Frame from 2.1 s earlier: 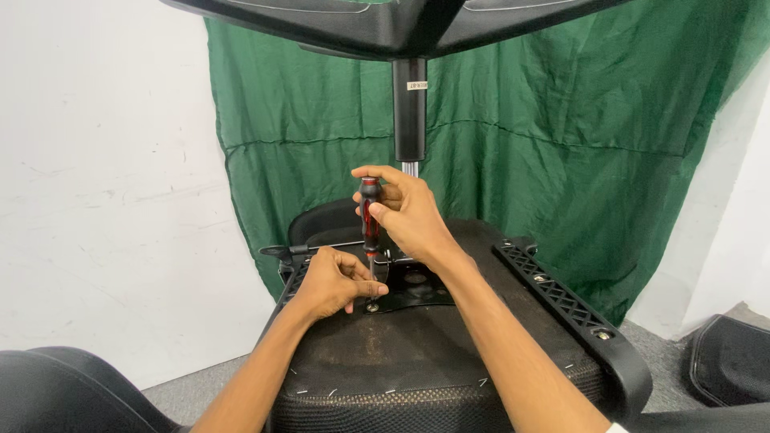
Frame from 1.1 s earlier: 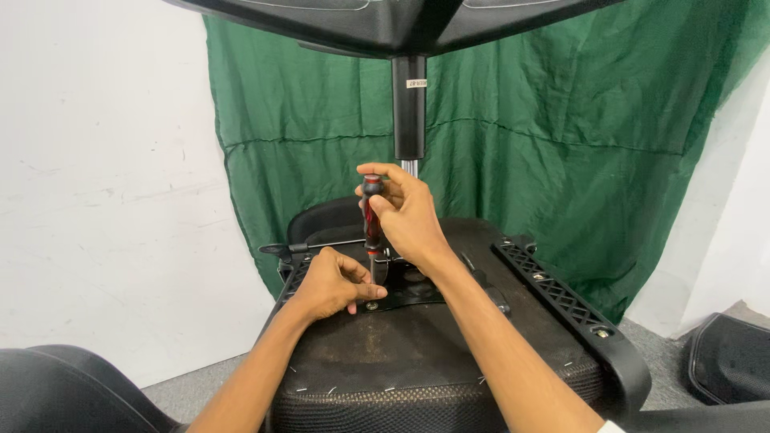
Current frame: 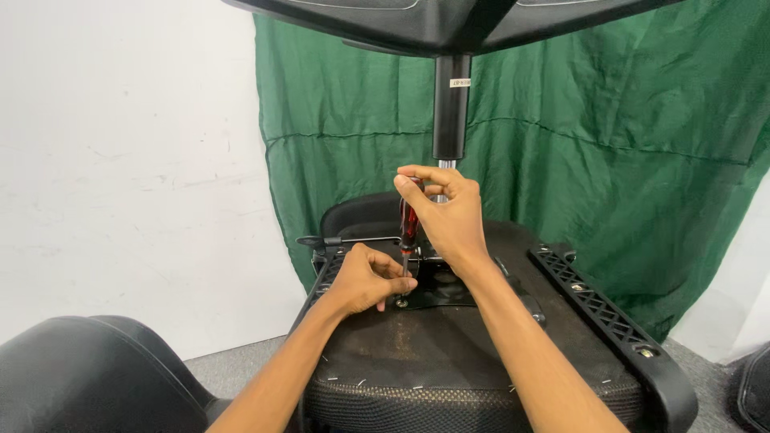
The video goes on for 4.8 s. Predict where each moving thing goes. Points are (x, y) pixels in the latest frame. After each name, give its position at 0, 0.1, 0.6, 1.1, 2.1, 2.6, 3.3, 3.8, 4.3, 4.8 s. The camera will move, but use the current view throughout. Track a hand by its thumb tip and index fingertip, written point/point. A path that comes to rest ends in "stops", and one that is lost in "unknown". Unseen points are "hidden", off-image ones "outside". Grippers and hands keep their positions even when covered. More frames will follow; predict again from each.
left hand: (414, 283)/(407, 282) (413, 284)/(406, 283) (414, 286)/(403, 286) (412, 291)/(404, 289) (404, 305)/(398, 289) (413, 279)/(413, 290) (410, 288)/(405, 285) (410, 292)/(397, 289) (414, 294)/(396, 291) (413, 285)/(407, 278)
right hand: (402, 183)/(401, 174) (403, 182)/(402, 172) (404, 189)/(405, 174) (421, 186)/(406, 170) (396, 218)/(402, 167) (405, 230)/(410, 161) (414, 205)/(399, 170) (402, 205)/(396, 170) (395, 207)/(391, 170) (411, 202)/(402, 167)

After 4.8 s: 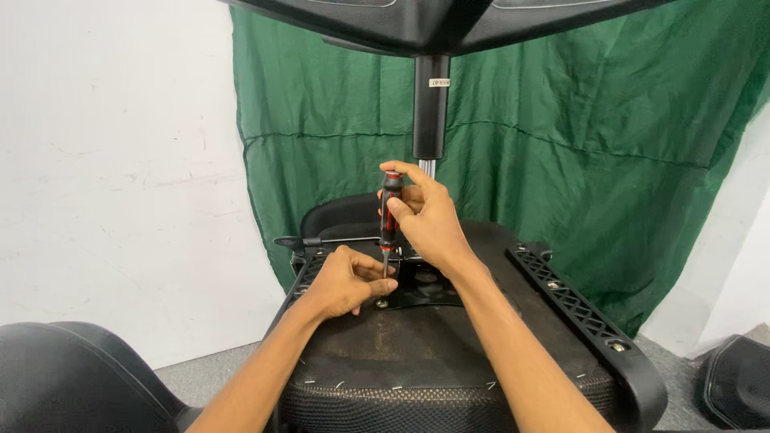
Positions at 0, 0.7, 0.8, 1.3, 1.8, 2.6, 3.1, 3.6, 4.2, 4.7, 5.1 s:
red and black screwdriver: (389, 229) (413, 253) (412, 264) (396, 259) (359, 242) (353, 257) (354, 266) (359, 258) (360, 257) (357, 264) (355, 270)
black-handled screwdriver: (500, 296) (494, 293) (497, 295) (516, 207) (505, 209) (494, 214) (492, 224) (494, 223) (497, 223) (493, 223) (484, 225)
left hand: (392, 285)/(387, 278) (368, 276)/(370, 273) (366, 278)/(368, 276) (348, 272)/(351, 269) (322, 238)/(329, 224) (344, 262)/(336, 268) (343, 284)/(340, 278) (353, 270)/(347, 272) (364, 275)/(356, 276) (400, 276)/(394, 273) (478, 275)/(484, 273)
right hand: (390, 201)/(381, 166) (483, 303)/(512, 293) (489, 303)/(517, 294) (519, 187)/(552, 148) (497, 186)/(517, 149) (485, 185)/(498, 152) (487, 197)/(476, 163) (494, 194)/(491, 158) (498, 195)/(493, 159) (485, 199)/(485, 155) (458, 208)/(487, 159)

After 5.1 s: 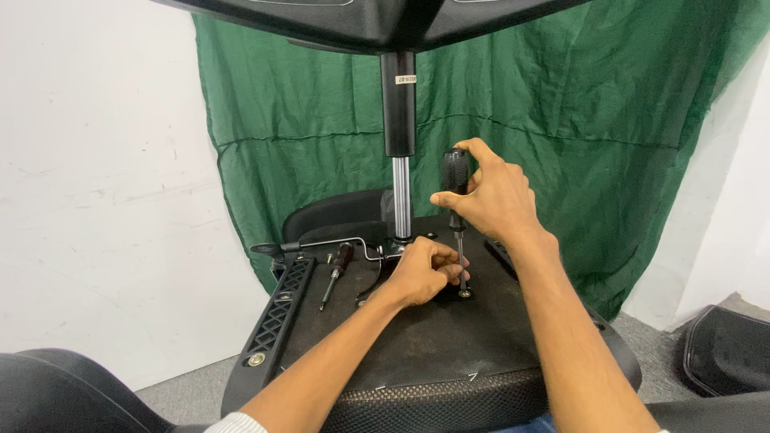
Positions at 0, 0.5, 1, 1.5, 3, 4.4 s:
right hand: (433, 203)/(458, 153) (440, 160)/(460, 164) (434, 158)/(441, 155) (457, 152)/(461, 157) (458, 150)/(463, 162) (447, 151)/(458, 163)

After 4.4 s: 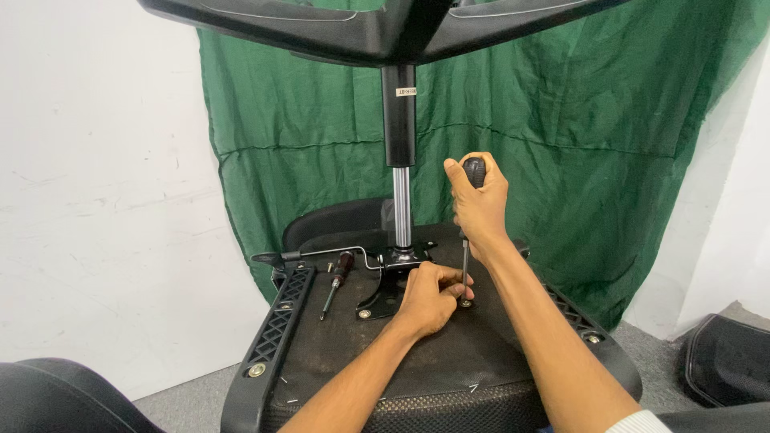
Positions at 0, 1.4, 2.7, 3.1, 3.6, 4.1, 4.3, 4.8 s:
right hand: (446, 163)/(457, 174) (446, 156)/(432, 176) (444, 145)/(443, 177) (449, 142)/(437, 164) (467, 141)/(477, 168) (448, 155)/(472, 181) (452, 151)/(471, 175) (448, 147)/(457, 173)

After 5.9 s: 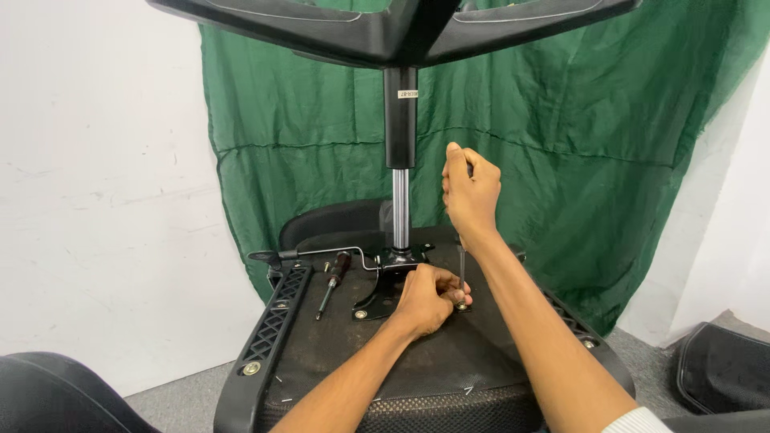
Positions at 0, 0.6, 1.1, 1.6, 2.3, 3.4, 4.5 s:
red and black screwdriver: (332, 283) (332, 283) (332, 283) (332, 283) (332, 283) (383, 249) (369, 250)
black-handled screwdriver: (463, 232) (462, 229) (463, 232) (466, 233) (477, 220) (471, 289) (471, 289)
left hand: (460, 293)/(463, 293) (460, 294)/(465, 293) (458, 295)/(464, 293) (463, 301)/(463, 295) (368, 265)/(358, 265) (365, 266)/(367, 275) (361, 316)/(354, 309)
right hand: (450, 143)/(449, 178) (452, 146)/(456, 177) (446, 184)/(443, 161) (458, 186)/(462, 167) (485, 187)/(506, 173) (417, 210)/(420, 212) (357, 208)/(361, 184)

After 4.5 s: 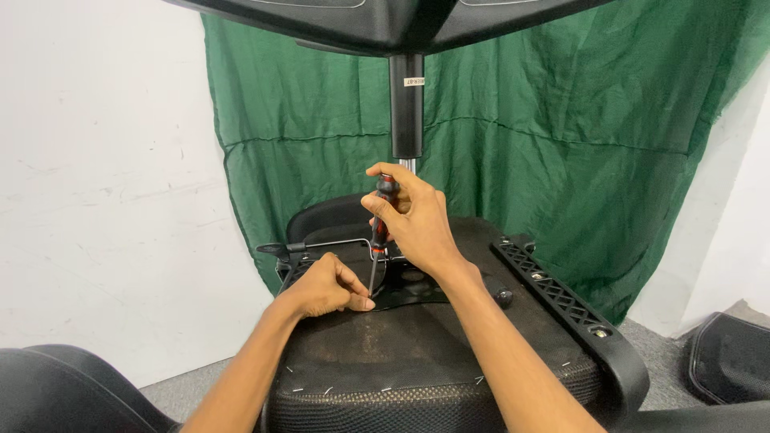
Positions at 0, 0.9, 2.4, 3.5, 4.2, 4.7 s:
red and black screwdriver: (379, 237) (365, 232) (354, 215) (354, 216) (351, 213) (348, 222)
right hand: (365, 199)/(368, 175) (360, 231)/(365, 168) (364, 234)/(355, 163) (366, 244)/(356, 171) stops

